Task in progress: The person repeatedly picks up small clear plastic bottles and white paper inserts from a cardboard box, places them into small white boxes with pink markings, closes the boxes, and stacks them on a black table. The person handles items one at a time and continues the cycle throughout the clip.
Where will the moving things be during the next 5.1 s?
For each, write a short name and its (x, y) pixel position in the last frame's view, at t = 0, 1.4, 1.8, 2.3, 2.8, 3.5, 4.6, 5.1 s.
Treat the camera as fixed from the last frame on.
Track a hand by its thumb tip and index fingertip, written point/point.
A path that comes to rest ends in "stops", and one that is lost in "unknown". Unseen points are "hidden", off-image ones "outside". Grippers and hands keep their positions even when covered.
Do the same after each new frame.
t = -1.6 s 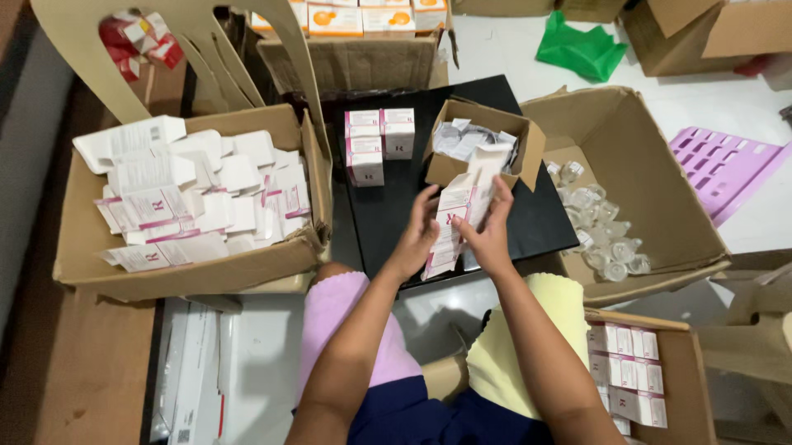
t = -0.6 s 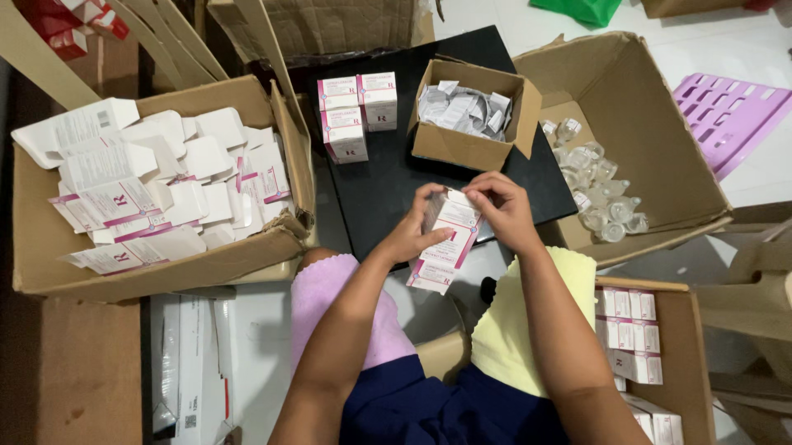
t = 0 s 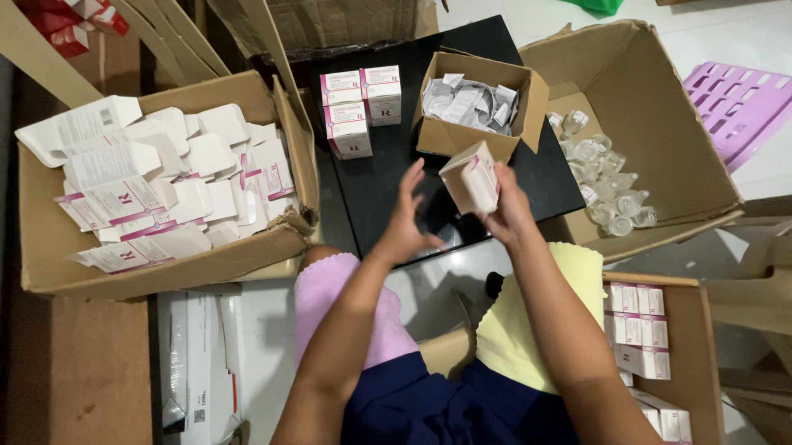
white and pink carton: (471, 180) (418, 173) stops
small clear plastic bottle: hidden (565, 192) (565, 192) (552, 194) (529, 206) (470, 212) (483, 215) (486, 214)
folded white paper insert: hidden hidden hidden hidden hidden hidden (481, 195) (494, 230)
left hand: (448, 248)/(417, 167) (591, 181)/(588, 176) (594, 180)/(588, 167) (582, 184)/(576, 176) (531, 227)/(524, 189) (477, 235)/(451, 189) (490, 239)/(476, 205) (484, 237)/(480, 204)
right hand: (500, 165)/(485, 162) (589, 210)/(584, 212) (544, 194)/(554, 185) (570, 175)/(571, 178) (544, 192)/(560, 182) (478, 121)/(456, 121) (502, 201)/(503, 195) (506, 202)/(501, 199)

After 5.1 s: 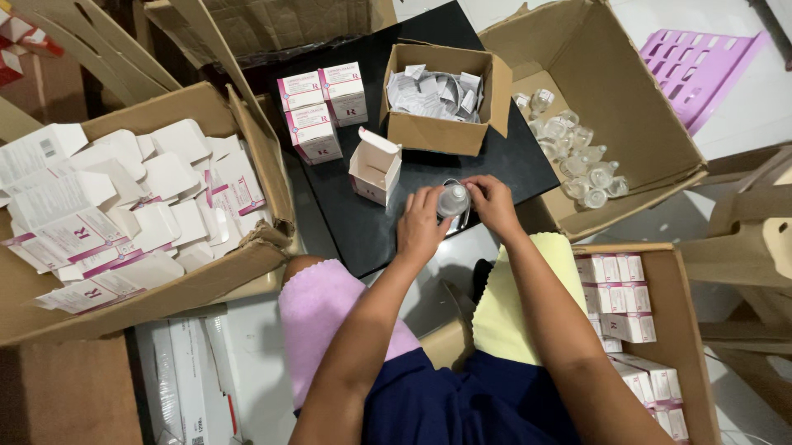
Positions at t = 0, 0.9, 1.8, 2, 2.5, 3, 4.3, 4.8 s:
white and pink carton: (375, 169) (375, 169) (375, 169) (372, 156) (405, 190) (418, 185) (410, 203) (407, 209)
small clear plastic bottle: (453, 199) (444, 195) (439, 193) (429, 198) (436, 172) (461, 176) (444, 205) (431, 200)
folded white paper insert: (460, 213) (452, 210) (439, 209) (409, 207) (417, 182) (438, 185) (415, 221) hidden
left hand: (451, 221)/(443, 188) (453, 215)/(436, 185) (411, 208)/(395, 190) (390, 190)/(356, 150) (413, 216)/(391, 168) (417, 222)/(422, 197) (415, 228)/(408, 177) (414, 228)/(405, 176)
right hand: (469, 184)/(464, 182) (463, 191)/(459, 184) (432, 212)/(452, 175) (421, 222)/(432, 181) (427, 199)/(432, 154) (445, 199)/(453, 161) (446, 235)/(419, 199) (434, 223)/(399, 195)

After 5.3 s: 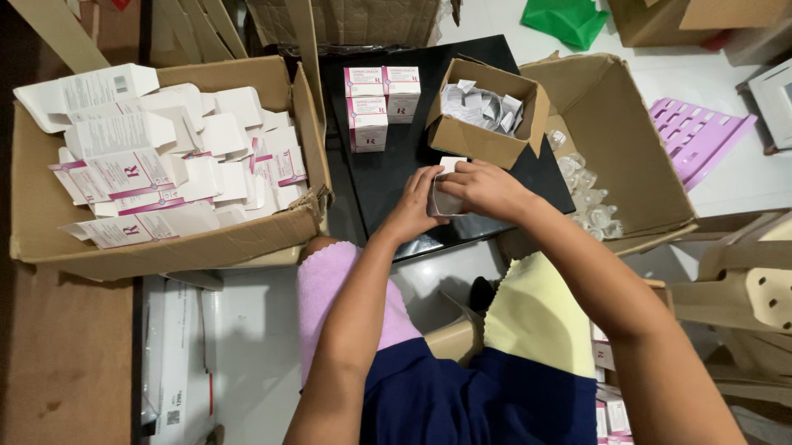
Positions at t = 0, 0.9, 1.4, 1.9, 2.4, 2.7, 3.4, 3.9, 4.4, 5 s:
white and pink carton: (447, 192) (445, 189) (453, 190) (437, 190) (435, 173) (403, 121) stops
white and pink carton: (142, 226) (142, 226) (142, 226) (142, 226) (142, 226) (142, 226) (148, 141) (447, 210) (445, 229) (452, 248)
left hand: (446, 223)/(442, 168) (449, 216)/(434, 166) (445, 201)/(434, 178) (438, 211)/(422, 179) (438, 209)/(409, 173) (404, 174)/(364, 151) (131, 145)/(120, 129) (469, 203)/(412, 155) (445, 220)/(417, 167) (446, 231)/(438, 212)
right hand: (466, 208)/(443, 189) (446, 203)/(439, 193) (483, 170)/(491, 157) (431, 199)/(437, 196) (438, 194)/(435, 181) (413, 133)/(407, 124) (441, 204)/(439, 190) (468, 210)/(456, 184) (459, 202)/(465, 178) (489, 180)/(474, 179)

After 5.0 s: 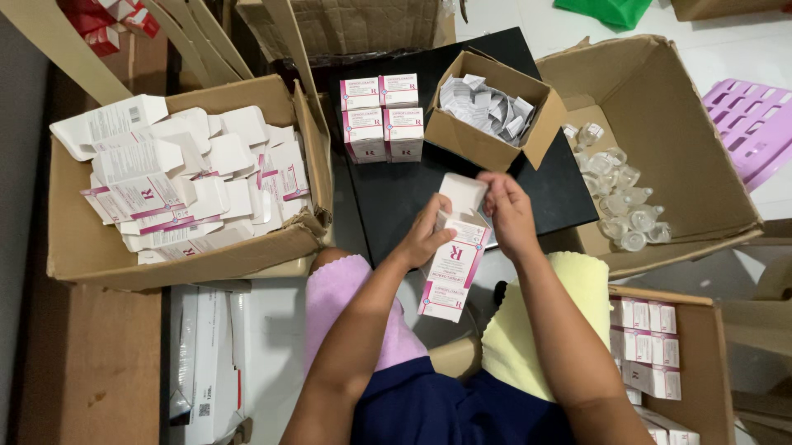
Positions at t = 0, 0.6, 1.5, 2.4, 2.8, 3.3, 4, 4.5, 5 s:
white and pink carton: (454, 251) (446, 252) (464, 191) (439, 176) stops
folded white paper insert: hidden hidden hidden hidden (548, 108) (646, 134) (627, 126) (617, 135) (630, 126)
small clear plastic bottle: hidden hidden hidden hidden hidden (675, 146) (615, 164) (651, 122) (646, 127)
small clear plastic bottle: hidden hidden hidden hidden hidden hidden (699, 127) (699, 127) (662, 175)
left hand: (452, 232)/(445, 213) (447, 228)/(433, 198) (461, 228)/(437, 174) (455, 210)/(423, 186) (527, 198)/(508, 163) (638, 138)/(640, 131) (629, 132)/(619, 133) (621, 143)/(615, 142) (628, 139)/(617, 134)
right hand: (495, 179)/(480, 179) (472, 214)/(467, 207) (475, 196)/(461, 195) (489, 108)/(481, 94) (545, 113)/(550, 110) (675, 176)/(679, 173) (585, 194)/(600, 183) (630, 140)/(627, 128) (627, 182)/(646, 186)

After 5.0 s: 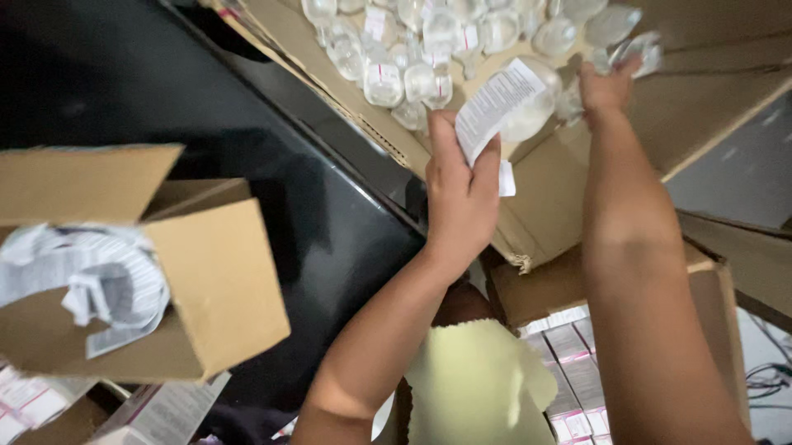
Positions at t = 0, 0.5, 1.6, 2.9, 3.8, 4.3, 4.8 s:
white and pink carton: (161, 414) (161, 414) (161, 414) (161, 414) (161, 414) (97, 400) (117, 368)
folded white paper insert: (495, 109) (508, 303) (343, 360) (313, 357) (313, 313) (285, 361) (148, 370)
small clear plastic bottle: (526, 105) (595, 196) (266, 347) (291, 366) (296, 317) (264, 378) (134, 410)
small clear plastic bottle: (634, 56) (648, 201) (330, 270) stops
left hand: (493, 142)/(472, 132) (480, 326)/(451, 290) (300, 364)/(246, 330) (317, 354)/(273, 342) (317, 302)/(285, 267) (177, 360)/(45, 372) (184, 362)/(131, 360)
right hand: (582, 68)/(618, 57) (590, 186)/(625, 149) (369, 366)/(365, 360) (341, 344)/(302, 330) (300, 347)/(312, 319) (280, 361)/(291, 339) (164, 389)/(175, 353)

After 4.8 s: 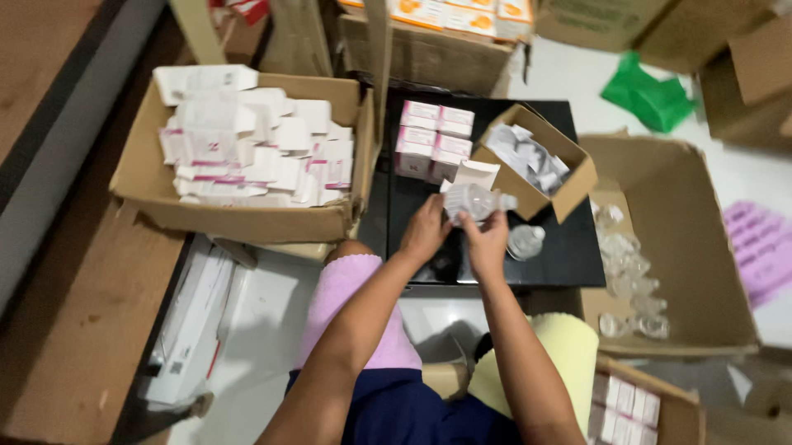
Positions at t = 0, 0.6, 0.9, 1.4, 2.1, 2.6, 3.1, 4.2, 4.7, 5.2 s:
white and pink carton: (468, 188) (453, 190) (454, 193) (459, 199) (462, 199) (486, 224) (492, 243) (488, 228) (455, 195) (481, 187)
small clear plastic bottle: (476, 203) (462, 203) (459, 206) (465, 206) (460, 208) hidden hidden hidden hidden hidden
small cardboard box of paper inserts: (532, 161) (532, 161) (532, 161) (532, 161) (532, 161) (532, 161) (532, 161) (531, 161) (557, 145) (552, 139)
left hand: (451, 222)/(447, 198) (444, 211)/(442, 205) (441, 212)/(439, 203) (442, 215)/(441, 206) (443, 206)/(444, 196) (471, 250)/(477, 226) (475, 258)/(469, 228) (478, 249)/(481, 224) (446, 220)/(451, 194) (436, 194)/(410, 163)
right hand: (463, 215)/(477, 206) (465, 224)/(477, 191) (461, 227)/(471, 191) (465, 226)/(476, 203) (512, 195)/(508, 194) (499, 231)/(507, 226) (505, 247)/(506, 244) (522, 209)/(531, 194) (542, 152)/(546, 148) (493, 206)/(495, 166)

